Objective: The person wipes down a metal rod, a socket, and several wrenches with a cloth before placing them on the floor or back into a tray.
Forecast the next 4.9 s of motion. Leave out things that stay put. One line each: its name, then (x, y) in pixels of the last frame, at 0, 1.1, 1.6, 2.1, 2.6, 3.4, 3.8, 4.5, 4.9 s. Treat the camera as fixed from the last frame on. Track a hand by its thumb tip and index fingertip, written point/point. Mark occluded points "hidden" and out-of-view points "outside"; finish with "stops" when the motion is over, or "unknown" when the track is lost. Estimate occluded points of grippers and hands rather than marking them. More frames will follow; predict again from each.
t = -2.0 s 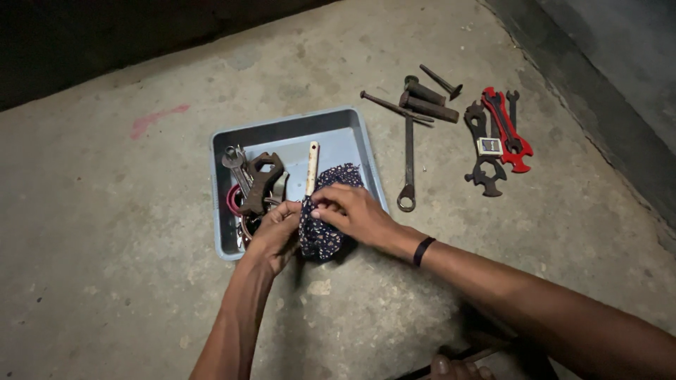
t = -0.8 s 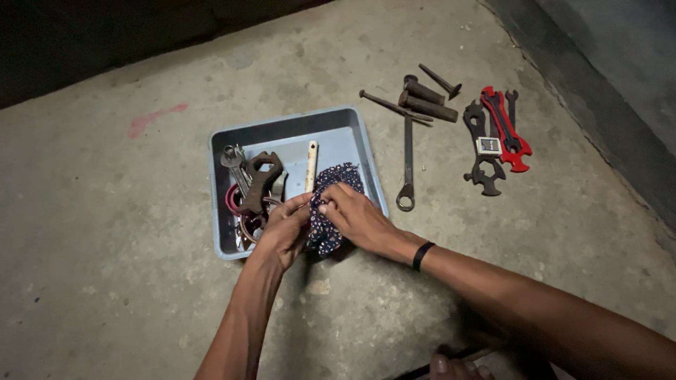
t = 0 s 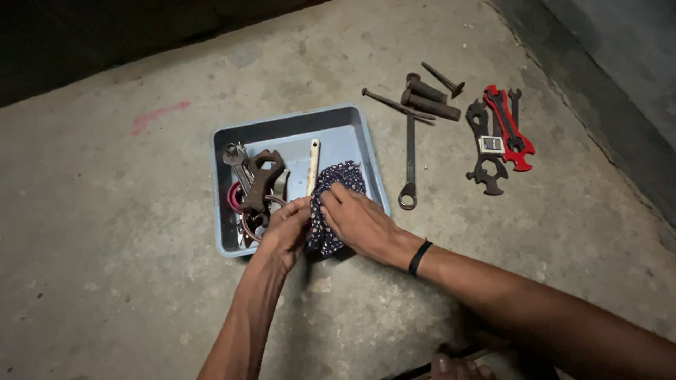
left hand: (313, 209)/(317, 203) (317, 209)/(318, 205) (311, 203)/(311, 209) (310, 211)/(317, 222) (310, 211)/(319, 213) (310, 204)/(320, 211) (311, 205)/(314, 214) stops
right hand: (320, 211)/(328, 204) (332, 203)/(334, 211) (329, 212)/(331, 202) (323, 221)/(322, 205) (324, 210)/(331, 209) (323, 208)/(321, 198) (326, 211)/(328, 199) (326, 222)/(327, 210) (328, 221)/(328, 209)

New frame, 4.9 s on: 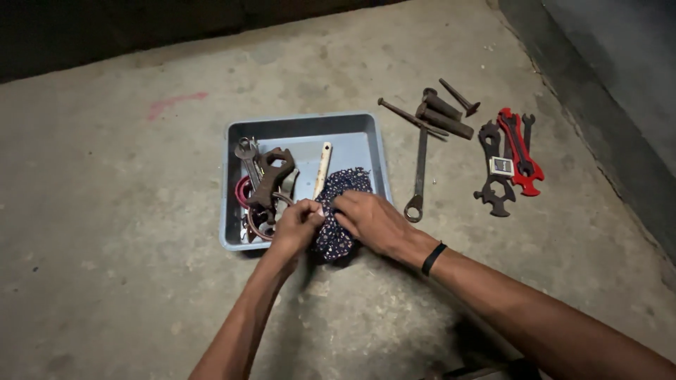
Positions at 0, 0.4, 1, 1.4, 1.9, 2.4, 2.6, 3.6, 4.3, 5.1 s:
left hand: (322, 215)/(323, 215) (319, 210)/(318, 208) (324, 206)/(325, 203) (327, 207)/(327, 196) (321, 198)/(320, 195) (322, 205)/(319, 212) (324, 208)/(321, 210) (308, 191)/(310, 203) (283, 206)/(280, 204) (313, 209)/(309, 199)
right hand: (337, 218)/(337, 207) (336, 215)/(335, 208) (339, 206)/(349, 206) (338, 216)/(341, 203) (339, 199)/(336, 185) (335, 214)/(331, 197) (335, 213)/(331, 200) (334, 207)/(339, 198) (340, 206)/(346, 197) (347, 199)/(353, 190)

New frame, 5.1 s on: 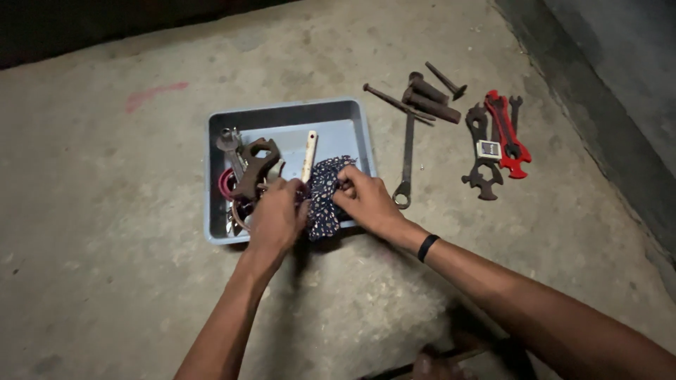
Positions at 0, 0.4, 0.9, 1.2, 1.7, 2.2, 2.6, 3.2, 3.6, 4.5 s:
dark floral cloth: (326, 196) (367, 181) (387, 176) (388, 181) (399, 171) (398, 182) (394, 190) (385, 199) (388, 204) (379, 199)
long ring wrench: (409, 147) (409, 147) (398, 115) (395, 107) (402, 112) (416, 123) (427, 130) (421, 134) (438, 134) (375, 94)
long thin rusty nail: (398, 102) (398, 102) (398, 102) (398, 102) (398, 102) (406, 93) (405, 99) (393, 121) stops
thick rusty bolt: (432, 107) (432, 107) (432, 107) (432, 107) (432, 107) (450, 95) (463, 101) (458, 107) (481, 103) (453, 163)
short rusty socket tube: (430, 91) (430, 91) (430, 91) (430, 91) (430, 91) (451, 80) (463, 84) (456, 89) (462, 93) (464, 133)
left hand: (302, 204)/(298, 194) (353, 179)/(361, 160) (385, 145)/(380, 144) (393, 147)/(383, 143) (399, 142)/(392, 142) (401, 146)/(404, 149) (406, 156)/(415, 157) (400, 162)/(407, 163) (412, 163)/(428, 169) (374, 160)/(383, 145)
right hand: (336, 194)/(342, 183) (377, 161)/(377, 151) (414, 151)/(409, 145) (411, 156)/(405, 150) (420, 137)/(413, 132) (411, 136)/(402, 135) (406, 137)/(400, 138) (395, 145)/(393, 144) (398, 154)/(401, 148) (390, 137)/(391, 124)

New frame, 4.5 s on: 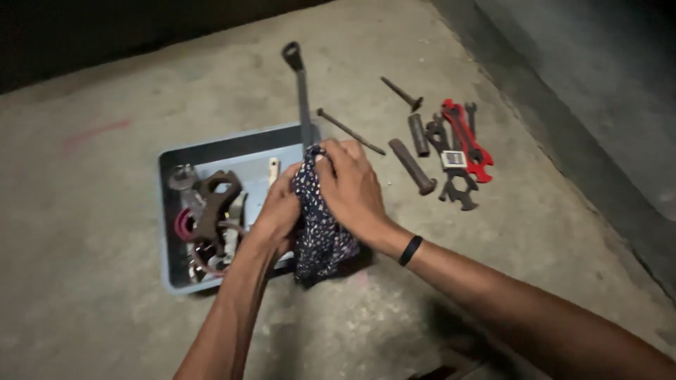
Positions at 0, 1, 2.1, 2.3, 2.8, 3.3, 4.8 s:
dark floral cloth: (320, 222) (230, 242) (283, 256) (282, 245) (284, 247) (292, 245) (305, 235)
long ring wrench: (304, 114) (207, 174) (238, 196) (238, 196) (238, 197) (222, 201) (231, 189)
left hand: (315, 180)/(323, 163) (219, 197)/(227, 196) (249, 228)/(260, 210) (251, 231)/(262, 212) (252, 228)/(258, 210) (222, 216)/(235, 210) (243, 221)/(241, 203)
right hand: (320, 157)/(321, 144) (248, 232)/(241, 212) (274, 192)/(271, 187) (277, 165)/(276, 151) (282, 172)/(275, 155) (265, 201)/(250, 188) (248, 277)/(249, 264)

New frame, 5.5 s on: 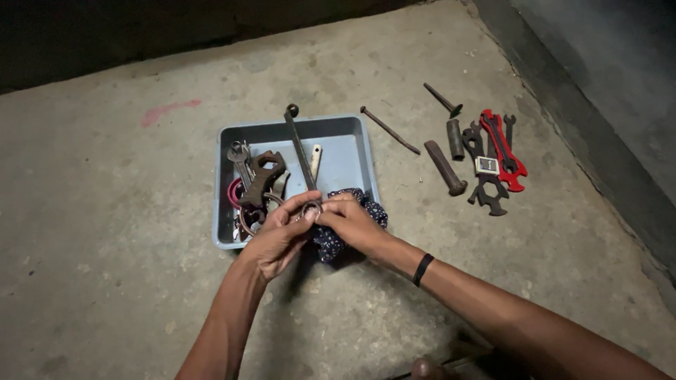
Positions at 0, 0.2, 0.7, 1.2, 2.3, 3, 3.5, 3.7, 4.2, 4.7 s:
dark floral cloth: (343, 228) (343, 229) (345, 229) (343, 230) (344, 216) (333, 219) (343, 211) (342, 211) (330, 221) (318, 205)
left hand: (315, 216)/(319, 195) (317, 215)/(320, 200) (327, 222)/(321, 208) (325, 220)/(315, 218) (298, 180)/(293, 183) (292, 178)/(285, 179) (314, 216)/(320, 201) (320, 211)/(317, 209) (319, 202)/(309, 211) (301, 172)/(306, 173)
right hand: (317, 216)/(315, 222) (323, 213)/(320, 224) (334, 201)/(320, 217) (328, 206)/(322, 222) (313, 228)/(322, 194) (319, 237)/(323, 212) (321, 244)/(324, 212) (328, 243)/(330, 217) (323, 242)/(323, 205) (337, 231)/(342, 209)

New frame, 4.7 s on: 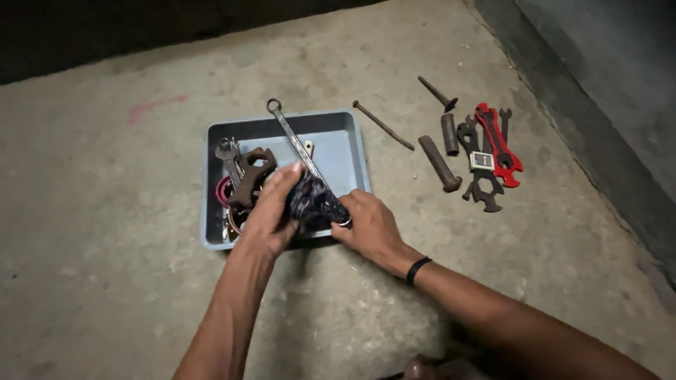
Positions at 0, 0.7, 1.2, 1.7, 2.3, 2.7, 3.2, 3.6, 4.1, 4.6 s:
dark floral cloth: (314, 203) (314, 208) (294, 205) (314, 213) (320, 213) (332, 225) (346, 202) (336, 204) (328, 208) (330, 226)
long ring wrench: (306, 161) (307, 161) (313, 160) (314, 158) (298, 156) (299, 157) (296, 160) stops
left hand: (296, 169)/(301, 170) (307, 211)/(286, 181) (288, 202)/(277, 188) (281, 176)/(283, 174) (316, 194)/(325, 210) (315, 184)/(333, 208) (313, 192)/(321, 208) (297, 197)/(315, 204) (286, 204)/(307, 214) (298, 212)/(309, 217)
right hand: (333, 229)/(338, 206) (330, 231)/(336, 205) (341, 222)/(343, 204) (347, 215)/(349, 195) (337, 202)/(331, 193) (319, 226)/(324, 203) (360, 178)/(365, 176) (309, 226)/(311, 208) (322, 232)/(305, 215) (306, 232)/(314, 196)

